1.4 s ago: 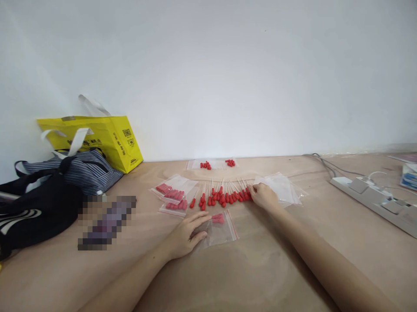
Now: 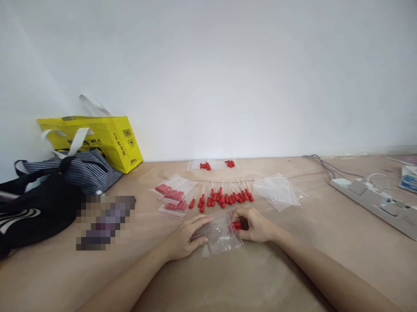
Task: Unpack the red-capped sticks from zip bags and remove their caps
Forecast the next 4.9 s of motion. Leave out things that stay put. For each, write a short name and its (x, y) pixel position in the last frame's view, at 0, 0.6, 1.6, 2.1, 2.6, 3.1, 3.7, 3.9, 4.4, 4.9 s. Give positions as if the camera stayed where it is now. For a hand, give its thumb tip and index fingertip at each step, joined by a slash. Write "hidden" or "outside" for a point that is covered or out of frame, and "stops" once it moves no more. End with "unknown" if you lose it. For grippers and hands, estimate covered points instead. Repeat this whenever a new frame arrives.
clear zip bag: (220, 236) (218, 236) (221, 235) (255, 183) (270, 190) (274, 191) stops
clear zip bag: (180, 191) (180, 191) (180, 191) (180, 191) (180, 191) (181, 190) (178, 211) (186, 241) (197, 233) (198, 232)
bunch of red-capped sticks: (233, 226) (263, 190) (249, 195) hidden hidden hidden hidden hidden hidden hidden
left hand: (207, 239)/(214, 220) (204, 239)/(213, 223) (208, 251)/(217, 229) (194, 220)/(200, 208) (176, 205)/(179, 203) (165, 202)/(174, 197) (171, 217)/(170, 224) (190, 243)/(181, 254) (220, 230)/(215, 237) (219, 223)/(214, 233)
right hand: (238, 234)/(235, 228) (262, 193)/(264, 191) (228, 218)/(237, 222) (271, 186)/(278, 180) (279, 189)/(287, 182) (287, 188)/(283, 189) (238, 220)/(234, 222) (233, 226)/(231, 228) (217, 218)/(224, 231) (222, 218)/(222, 229)

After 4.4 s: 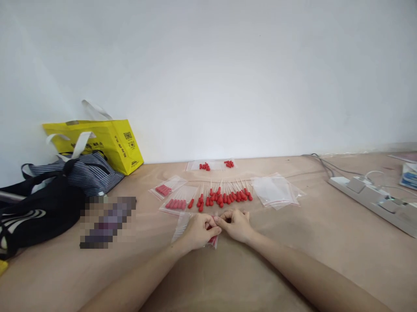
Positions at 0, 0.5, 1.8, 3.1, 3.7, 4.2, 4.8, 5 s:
clear zip bag: (194, 231) (195, 230) (203, 229) (210, 227) stops
bunch of red-capped sticks: (210, 240) (212, 237) (211, 235) (229, 224) (254, 209) (235, 187) (236, 195) (236, 196)
left hand: (218, 229)/(213, 236) (217, 222)/(212, 232) (208, 223)/(207, 226) (204, 236)/(209, 216) stops
right hand: (215, 218)/(222, 230) (220, 218)/(220, 228) (223, 224)/(225, 225) (234, 233)/(230, 221) (256, 215)/(256, 208) (235, 191)/(234, 189) (232, 201)/(236, 202) (229, 222)/(229, 223)

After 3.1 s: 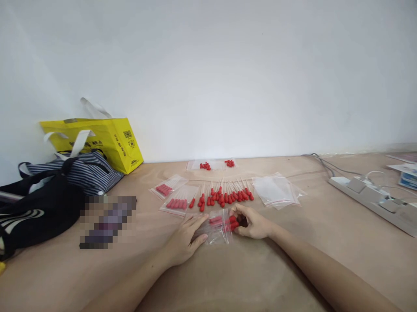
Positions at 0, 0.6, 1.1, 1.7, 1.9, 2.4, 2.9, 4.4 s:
bunch of red-capped sticks: (231, 224) (256, 209) (236, 187) (238, 195) (238, 195) (238, 195) (238, 195) hidden
bunch of red-capped sticks: (214, 221) (214, 221) (214, 221) (214, 221) (214, 221) (218, 228) (232, 228) (255, 184)
right hand: (236, 233)/(232, 221) (258, 215)/(258, 208) (237, 191)/(235, 189) (234, 200)/(237, 202) (230, 221)/(231, 222) (221, 234)/(228, 225) (236, 237)/(236, 230) (254, 185)/(253, 185)

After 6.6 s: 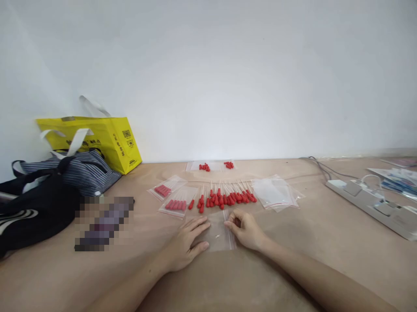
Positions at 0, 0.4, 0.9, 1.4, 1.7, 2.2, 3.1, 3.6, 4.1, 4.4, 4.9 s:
clear zip bag: (217, 232) (268, 188) (270, 191) stops
clear zip bag: (179, 201) (180, 198) (178, 210) (204, 253) (227, 230) (226, 231) (227, 235) stops
red-capped stick: (192, 203) (192, 203) (192, 203) (192, 203) (186, 202) (176, 196) stops
bunch of red-capped sticks: hidden hidden hidden (192, 251) (222, 224) (220, 225) hidden hidden hidden hidden hidden
bunch of red-capped sticks: hidden hidden hidden (192, 265) (223, 238) (221, 237) (223, 243) (222, 243) (220, 245) (220, 244) (224, 248)
left hand: (207, 245)/(212, 226) (185, 217)/(187, 207) (174, 223)/(176, 213) (189, 260)/(195, 257) (213, 221)/(212, 211) (217, 229)/(211, 219) (220, 227)/(210, 233) (218, 226)/(209, 233) (216, 223)/(206, 230) (214, 223)/(207, 231) (216, 226)/(210, 231)
right hand: (226, 222)/(232, 228) (278, 181)/(280, 188) (280, 187)/(286, 188) (236, 223)/(235, 218) (228, 248)/(220, 223) (227, 249)/(218, 223) (209, 222)/(217, 226) (215, 219)/(217, 227) (214, 220)/(215, 226) (214, 218)/(216, 228) (205, 223)/(216, 233)

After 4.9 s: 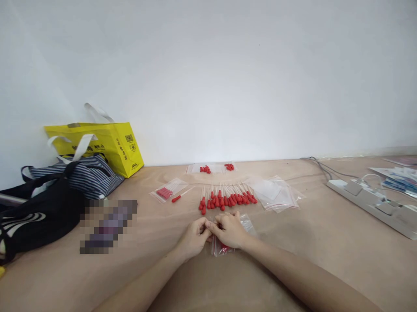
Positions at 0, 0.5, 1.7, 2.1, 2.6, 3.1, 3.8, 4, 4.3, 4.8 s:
clear zip bag: (231, 236) (230, 237) (225, 228) (216, 227) (219, 226) (219, 232) (216, 233) (214, 231) stops
bunch of red-capped sticks: hidden hidden (216, 225) (212, 222) (215, 224) (209, 228) (201, 231) (199, 226) (198, 230) (191, 230)
bunch of red-capped sticks: (225, 249) (226, 247) (224, 240) (214, 235) (216, 234) (216, 241) (210, 244) (208, 240) stops
left hand: (218, 227)/(212, 232) (218, 228)/(209, 233) (206, 225)/(203, 228) (200, 221)/(205, 223) (210, 228)/(212, 226) (208, 234)/(209, 230) (199, 239)/(207, 231) (195, 231)/(204, 224) (194, 236)/(203, 229) (194, 236)/(201, 226)
right hand: (206, 224)/(217, 234) (212, 235)/(219, 238) (223, 222)/(225, 237) (235, 234)/(229, 220) (234, 227)/(228, 222) (233, 229)/(229, 225) (234, 227)/(232, 225) (234, 227)/(232, 225) (234, 227)/(234, 226) (235, 227)/(235, 227)

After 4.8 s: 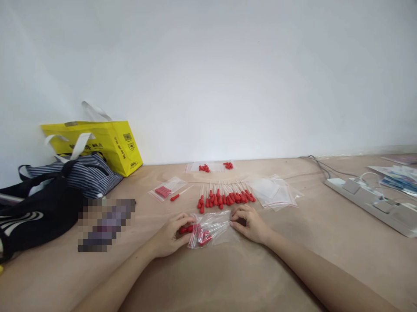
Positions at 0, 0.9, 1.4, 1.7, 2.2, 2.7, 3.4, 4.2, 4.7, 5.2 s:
red-capped stick: (176, 197) (176, 197) (176, 197) (176, 197) (179, 200) (182, 202) (190, 201) stops
bunch of red-capped sticks: (189, 229) (173, 230) (168, 231) (179, 205) (190, 203) (188, 203) (195, 202) stops
bunch of red-capped sticks: (207, 237) (207, 237) (207, 237) (207, 237) (207, 237) (207, 237) (207, 237) (208, 235) (193, 237) (153, 246)
left hand: (192, 234)/(199, 224) (177, 229)/(175, 223) (167, 234)/(166, 238) (182, 203)/(182, 209) (188, 192)/(188, 197) (183, 201)/(184, 200) (189, 199)/(188, 200) (206, 240)/(211, 237) (193, 243)/(192, 243) (167, 240)/(158, 249)

